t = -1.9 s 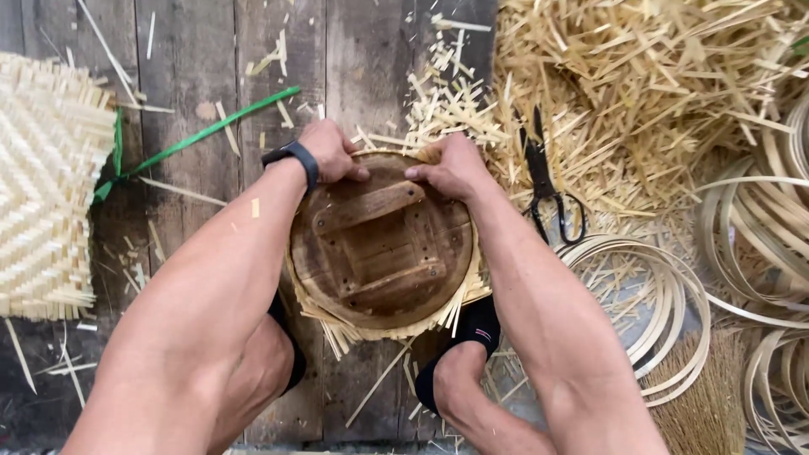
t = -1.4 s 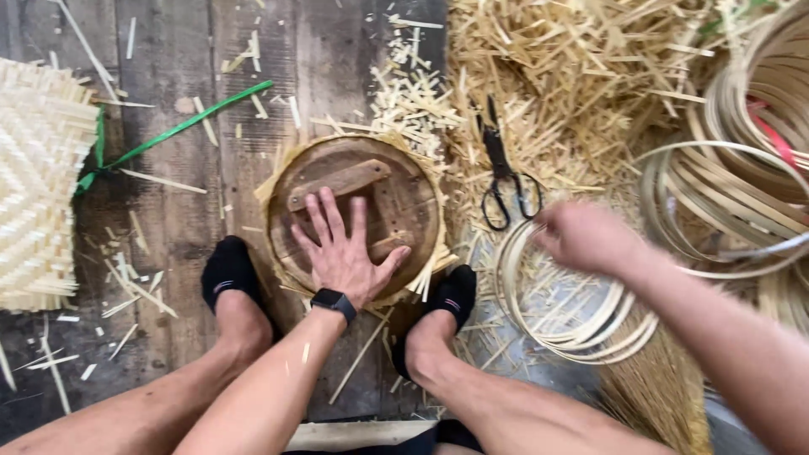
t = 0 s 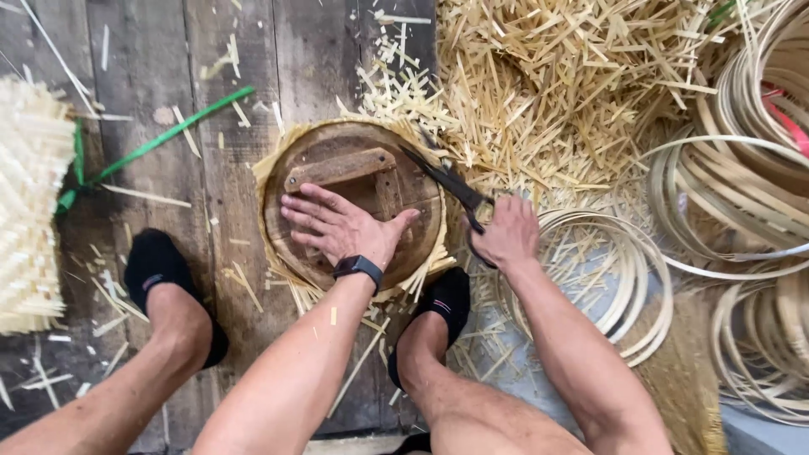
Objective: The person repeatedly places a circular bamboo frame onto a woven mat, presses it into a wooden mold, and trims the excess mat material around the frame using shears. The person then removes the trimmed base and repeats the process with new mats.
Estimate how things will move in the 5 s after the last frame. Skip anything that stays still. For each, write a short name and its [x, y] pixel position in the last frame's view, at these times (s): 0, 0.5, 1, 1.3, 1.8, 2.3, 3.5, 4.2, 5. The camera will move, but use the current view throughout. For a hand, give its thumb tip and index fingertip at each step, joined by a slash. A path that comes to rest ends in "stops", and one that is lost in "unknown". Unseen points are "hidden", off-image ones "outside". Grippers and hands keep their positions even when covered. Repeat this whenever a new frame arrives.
round wooden mold: [353, 206] [359, 212] [359, 224] [355, 224] [352, 222] [352, 221] [348, 224] [343, 219] [345, 227]
black shears: [463, 193] [459, 183] [450, 184] [468, 189] [471, 193] [469, 191] [428, 176] [453, 175] [426, 177]
round woven bamboo tray: [353, 210] [359, 216] [359, 227] [355, 225] [352, 224] [352, 223] [348, 224] [343, 219] [345, 227]
left hand: [412, 210]/[300, 186] [409, 241]/[318, 175] [390, 273]/[342, 173] [409, 237]/[342, 172] [409, 265]/[383, 183] [388, 289]/[399, 205] [405, 264]/[370, 204] [356, 298]/[375, 230] [403, 251]/[360, 186]
right hand: [465, 217]/[502, 214] [472, 212]/[503, 199] [479, 217]/[496, 198] [507, 205]/[517, 217] [505, 206]/[513, 215] [501, 204]/[518, 214] [456, 200]/[473, 191] [495, 191]/[501, 202] [448, 208]/[476, 198]

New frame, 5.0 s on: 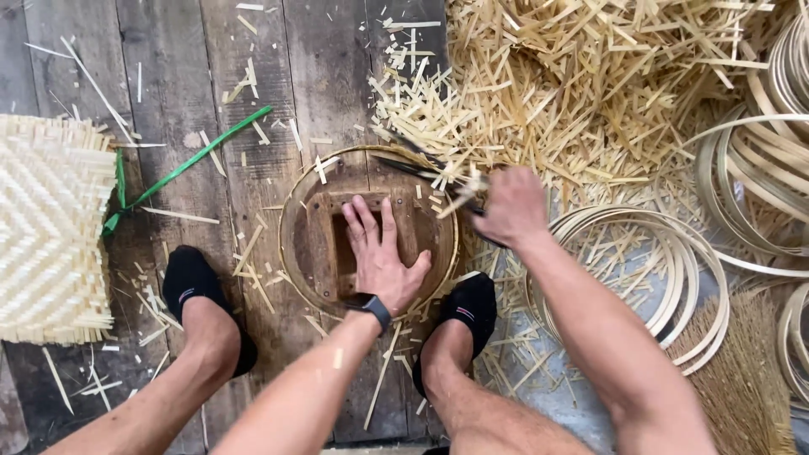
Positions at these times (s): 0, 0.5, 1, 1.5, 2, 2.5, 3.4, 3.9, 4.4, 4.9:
round wooden mold: [368, 233] [367, 239] [368, 243] [373, 244] [369, 244] [372, 242] [369, 238] [373, 242] [384, 232] [381, 196]
black shears: [445, 179] [449, 185] [455, 192] [512, 172] [511, 171] [529, 170] stops
round woven bamboo tray: [368, 233] [362, 236] [360, 237] [367, 235] [378, 241] [380, 239] [372, 232] [368, 237] [368, 232] [362, 209]
left hand: [426, 255]/[380, 193] [405, 290]/[399, 216] [367, 300]/[408, 241] [362, 303]/[416, 254] [363, 304]/[412, 253] [404, 155]/[394, 155] [380, 131]/[357, 151] [330, 145]/[331, 156] [306, 225]/[303, 225] [337, 272]/[329, 271]
right hand: [474, 209]/[503, 197] [485, 221]/[504, 195] [477, 220]/[513, 208] [529, 207]/[559, 218] [491, 166]/[518, 194] [473, 223]/[486, 213] [453, 242]/[461, 240] [455, 245]/[463, 244] [465, 224]/[472, 221] [462, 230]/[468, 229]

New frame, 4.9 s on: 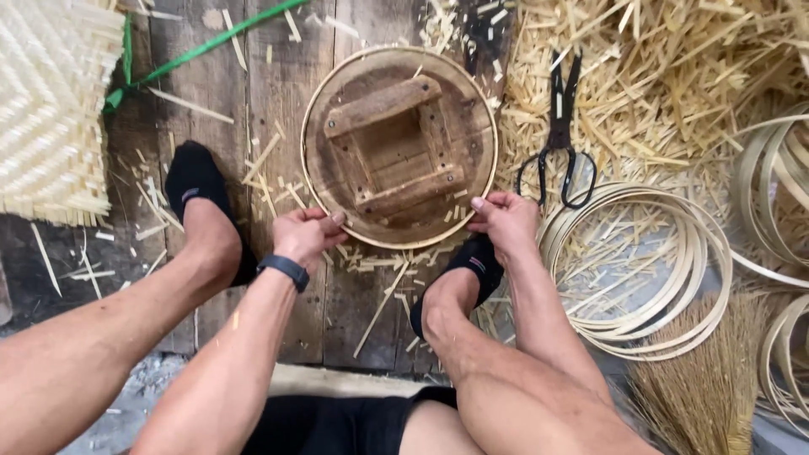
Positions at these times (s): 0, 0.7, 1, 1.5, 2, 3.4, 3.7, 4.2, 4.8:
round wooden mold: [399, 147] [429, 152] [572, 182] [477, 206] [393, 155] hidden hidden [335, 159] hidden
round woven bamboo tray: [399, 147] [349, 164] [377, 198] outside outside hidden hidden hidden hidden
square woven bamboo mat: [51, 107] [51, 107] [51, 107] [51, 107] [51, 107] [383, 145] [387, 144] [418, 192] [361, 150]
left hand: [337, 216]/[329, 214] [299, 188]/[312, 189] [328, 247]/[337, 249] [386, 137]/[421, 153] [179, 101]/[112, 71] [280, 162]/[273, 152] [285, 163]/[275, 154] [368, 268]/[370, 270] [284, 158]/[272, 145]
right hand: [475, 199]/[480, 200] [463, 166]/[447, 172] [666, 241]/[614, 207] [617, 231]/[548, 167] [481, 219]/[472, 212] [471, 205]/[475, 194] [400, 208]/[423, 151] [375, 225]/[386, 198] [492, 204]/[516, 181]

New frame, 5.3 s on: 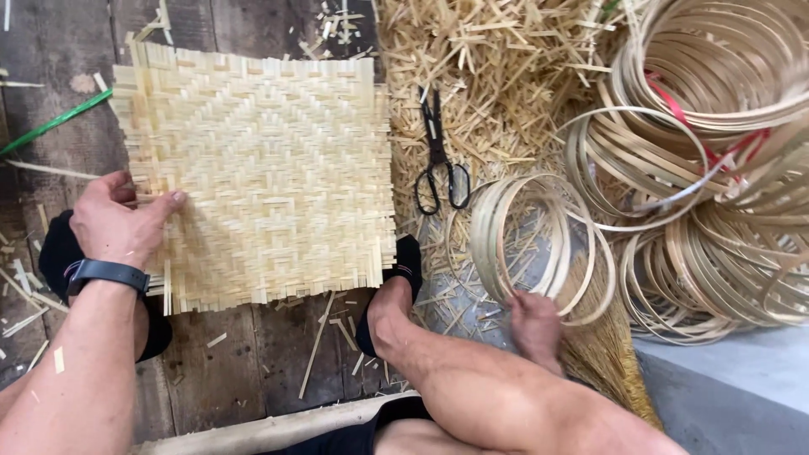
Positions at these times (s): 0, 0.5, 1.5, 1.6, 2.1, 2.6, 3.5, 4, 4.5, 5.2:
thin bamboo hoop: [546, 250] [589, 229] outside outside [656, 408] [656, 408] hidden hidden hidden hidden
thin bamboo hoop: hidden hidden hidden hidden hidden [560, 217] [369, 110] [248, 83] [278, 188] [284, 227]
left hand: [179, 198]/[126, 177] [163, 184]/[75, 155] [262, 191]/[245, 166] [257, 188]/[238, 163] [260, 188]/[239, 165] [260, 177]/[243, 159] [179, 97]/[227, 104] [258, 212]/[289, 207] [70, 99]/[94, 143] [115, 147]/[127, 177]
right hand: [510, 301]/[511, 296] [577, 283]/[576, 275] outside/[601, 445] outside/[579, 451] [489, 300]/[512, 279] [567, 260]/[564, 254] [556, 81]/[521, 99] [412, 66]/[366, 86] [425, 113]/[431, 162] [364, 165]/[350, 130]

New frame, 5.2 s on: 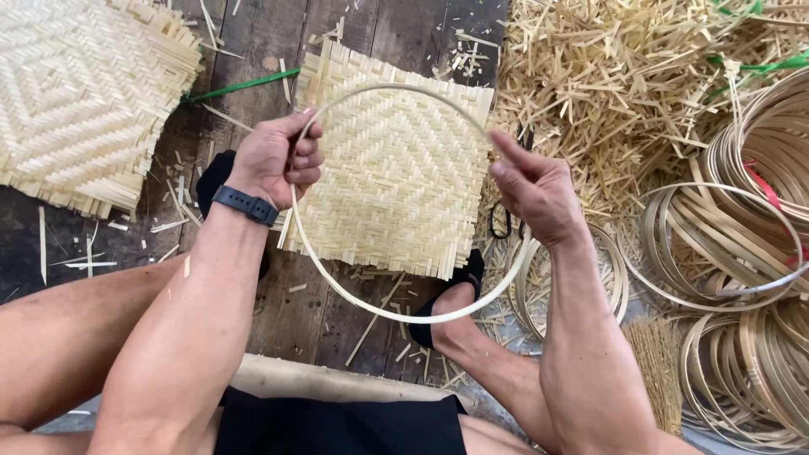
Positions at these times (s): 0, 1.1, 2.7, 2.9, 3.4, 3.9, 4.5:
square woven bamboo mat: [386, 162] [386, 162] [410, 168] [395, 191] [397, 204] [391, 197] [393, 178]
thin bamboo hoop: [411, 202] [390, 165] [406, 173] [385, 194] [396, 208] [390, 198] [392, 184]
left hand: [310, 106]/[312, 130] [311, 160]/[303, 155] [421, 96]/[416, 92] [413, 103]/[411, 104] [419, 111]/[403, 128] [389, 90]/[380, 105] [289, 109]/[286, 128]
right hand: [494, 168]/[489, 138] [472, 179]/[478, 172] [392, 225]/[395, 214] [427, 165]/[431, 147] [459, 129]/[451, 138] [470, 148]/[460, 180] [595, 146]/[589, 164]

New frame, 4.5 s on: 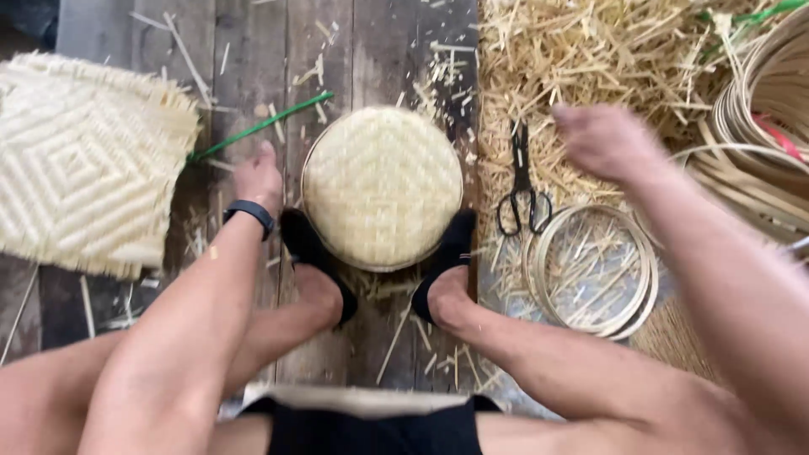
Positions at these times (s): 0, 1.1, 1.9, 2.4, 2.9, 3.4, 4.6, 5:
round wooden mold: hidden [395, 195] [394, 213] [391, 204] [382, 199] [383, 199] [385, 211] [387, 212]
black shears: [522, 183] [522, 183] [522, 183] [514, 195] [518, 251] [482, 206] [470, 193] [469, 193]
square woven bamboo mat: [382, 187] [397, 191] [397, 217] [395, 209] [386, 206] [387, 207] [382, 218] [381, 219]
thin bamboo hoop: [382, 192] [394, 198] [391, 219] [388, 209] [379, 204] [381, 204] [382, 217] [383, 217]
left hand: [269, 142]/[273, 159] [287, 139]/[329, 154] [371, 226]/[335, 178] [440, 225]/[411, 170] [421, 236]/[419, 178] [409, 241]/[424, 187] [423, 250]/[403, 193] [408, 260]/[410, 201]
right hand: [562, 121]/[563, 139] [490, 185]/[458, 187] [420, 208]/[429, 172] [507, 242]/[540, 227] [500, 265]/[521, 274] [494, 229]/[508, 234] [494, 211]/[503, 215] [489, 212]/[500, 220]

